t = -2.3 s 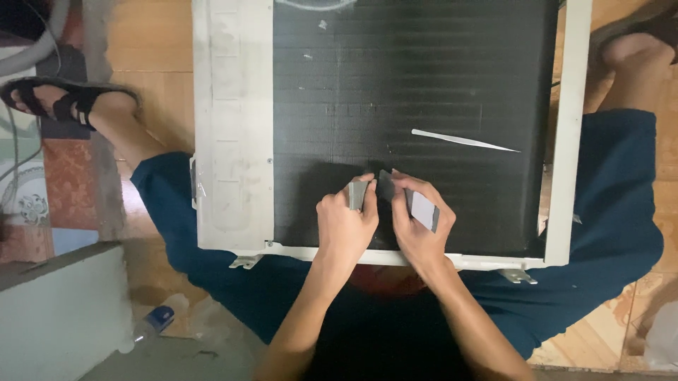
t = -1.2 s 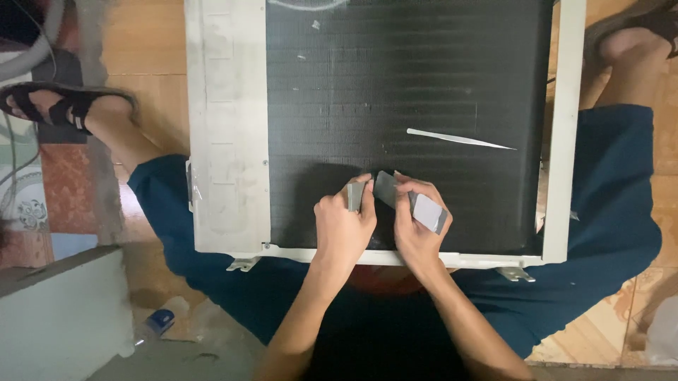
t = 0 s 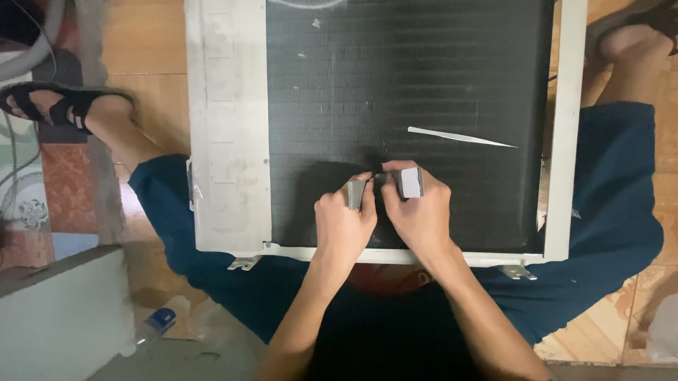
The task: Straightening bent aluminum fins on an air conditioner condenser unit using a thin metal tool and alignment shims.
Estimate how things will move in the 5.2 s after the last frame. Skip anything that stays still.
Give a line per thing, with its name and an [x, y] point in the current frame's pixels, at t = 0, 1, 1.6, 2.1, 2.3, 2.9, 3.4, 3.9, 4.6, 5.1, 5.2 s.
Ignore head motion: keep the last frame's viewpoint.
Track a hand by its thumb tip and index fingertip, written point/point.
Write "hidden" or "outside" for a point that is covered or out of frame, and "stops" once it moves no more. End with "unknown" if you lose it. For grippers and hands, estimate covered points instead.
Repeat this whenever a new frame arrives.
metal shim with white label: [403, 184] [393, 191] [417, 195] [417, 196] [413, 195] [426, 190] stops
plain gray metal shim: [356, 193] [356, 193] [360, 194] [364, 191] [359, 192] [375, 190] [343, 186] [344, 178] [346, 177] [351, 174] [352, 174]
left hand: [368, 184]/[371, 180] [372, 183]/[373, 177] [375, 185]/[378, 180] [374, 184]/[375, 178] [375, 185]/[374, 178] [381, 182]/[378, 176] [361, 176]/[366, 162] [361, 167]/[364, 154] [362, 165]/[364, 152] [366, 160]/[369, 151] [366, 158]/[369, 149]
right hand: [394, 180]/[382, 171] [384, 183]/[379, 175] [396, 185]/[390, 181] [399, 186]/[395, 184] [398, 188]/[391, 184] [409, 183]/[405, 179] stops

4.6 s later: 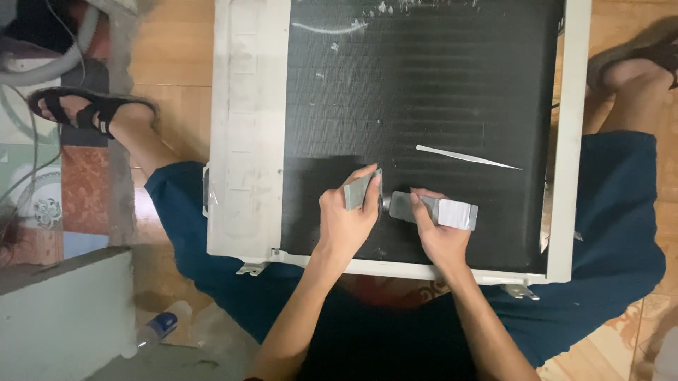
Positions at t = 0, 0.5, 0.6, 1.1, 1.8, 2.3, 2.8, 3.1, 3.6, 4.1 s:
metal shim with white label: [433, 211] [433, 211] [434, 210] [436, 210] [437, 213] [436, 214] [432, 214] [430, 213] [437, 213] [450, 212]
plain gray metal shim: [359, 190] [364, 188] [365, 188] [384, 184] [380, 218] [372, 259] [351, 206] [357, 203] [376, 208] [369, 210]
left hand: [375, 180]/[377, 168] [378, 175]/[381, 167] [379, 174]/[382, 166] [383, 179]/[385, 176] [383, 208]/[380, 203] [380, 252]/[378, 242] [366, 193]/[370, 179] [375, 192]/[375, 178] [381, 195]/[383, 192] [379, 202]/[380, 199]

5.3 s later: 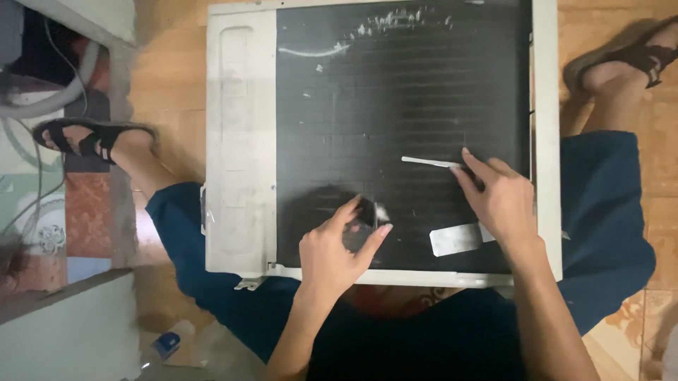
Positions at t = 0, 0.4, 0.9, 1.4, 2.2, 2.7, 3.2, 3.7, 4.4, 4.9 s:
metal tweezers: [451, 165] [490, 171] [428, 227] [424, 231] [421, 238] [417, 245] [414, 246] [383, 266] [407, 253] [452, 182]
left hand: [386, 229]/[360, 198] [379, 228]/[363, 186] [369, 221]/[368, 192] [369, 221]/[369, 194] [367, 220]/[367, 193] [368, 220]/[366, 194] [369, 219]/[369, 192] [370, 219]/[370, 193] [374, 217]/[375, 193] [372, 219]/[377, 195]
right hand: [458, 173]/[463, 155] [476, 186]/[478, 180] [403, 227]/[414, 223] [400, 226]/[407, 224] [396, 227]/[394, 223] [395, 233]/[391, 231] [396, 235]/[392, 235] [375, 249]/[367, 245] [399, 253]/[395, 246] [466, 238]/[482, 201]

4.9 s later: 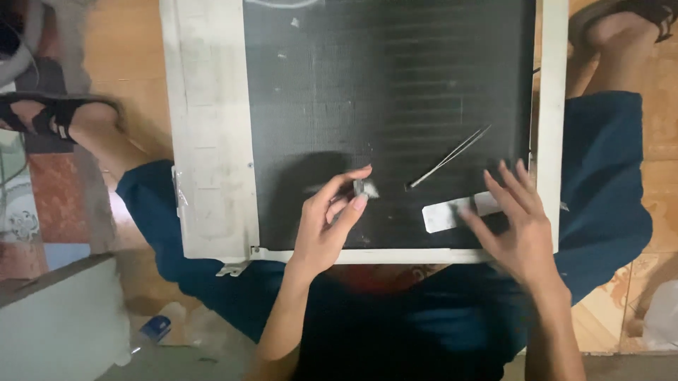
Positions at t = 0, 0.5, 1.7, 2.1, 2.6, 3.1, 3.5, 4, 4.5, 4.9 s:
metal shim with white label: [464, 211] [464, 215] [404, 191] [399, 195] [396, 194] [394, 193] [399, 194] [406, 194] [410, 195] [404, 194]
right hand: [466, 217]/[485, 176] [483, 237]/[500, 201] [410, 182]/[418, 169] [407, 186]/[416, 171] [402, 187]/[413, 169] [377, 189]/[387, 210] [382, 196]/[380, 178] [384, 195]/[382, 180] stops

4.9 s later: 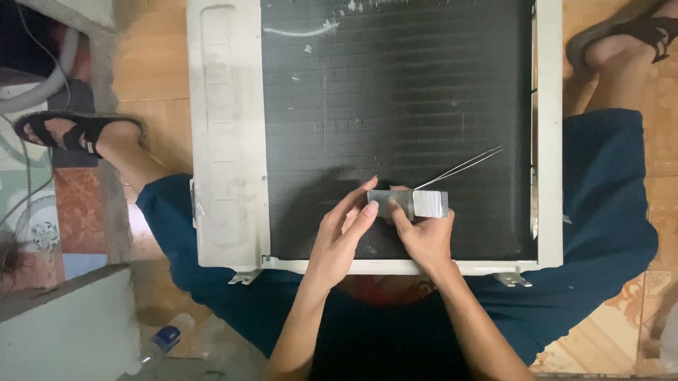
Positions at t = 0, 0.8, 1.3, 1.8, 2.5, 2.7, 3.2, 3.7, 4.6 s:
metal tweezers: [457, 169] [457, 169] [457, 169] [457, 169] [457, 169] [451, 179] [456, 192] [475, 226] [428, 225]
metal shim with white label: [409, 204] [414, 203] [510, 199] [496, 217] [457, 128] stops
plain gray metal shim: [370, 197] [375, 196] [378, 196] [330, 208] [285, 209] stops
left hand: [383, 206]/[384, 177] [379, 207]/[382, 180] [375, 208]/[378, 189] [321, 207]/[348, 205] [373, 229]/[361, 197] [389, 247]/[377, 208] [388, 249]/[368, 200] [353, 228]/[327, 195] [348, 218]/[323, 193]
right hand: [391, 206]/[391, 192] [394, 203]/[392, 192] [488, 187]/[495, 176] [480, 223]/[478, 177] [458, 186]/[445, 166] [447, 187]/[444, 179] [447, 190]/[447, 184] [488, 203]/[422, 207] [391, 214]/[396, 205]

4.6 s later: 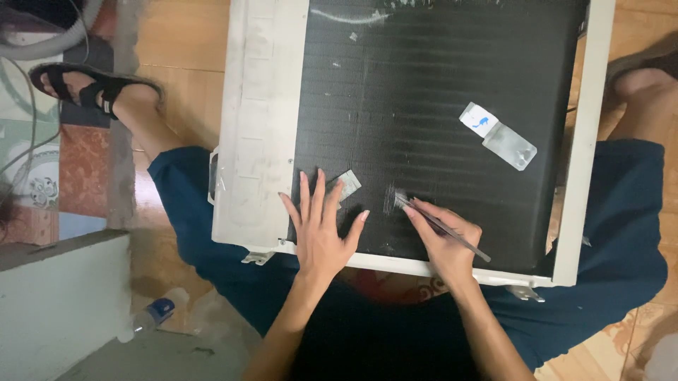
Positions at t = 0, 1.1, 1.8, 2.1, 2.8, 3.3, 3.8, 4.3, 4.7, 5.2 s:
metal tweezers: [446, 229] [445, 235] [442, 237] [441, 238] [458, 218] [457, 226] [461, 229] [459, 234] [454, 238] [447, 243]
right hand: [409, 213]/[415, 205] [411, 213]/[415, 207] [410, 214]/[414, 208] [409, 215]/[409, 209] [417, 212]/[416, 205] [415, 214]/[415, 210] [414, 217]/[417, 212] [414, 219]/[417, 215] [415, 224]/[414, 219] [412, 227]/[410, 223]

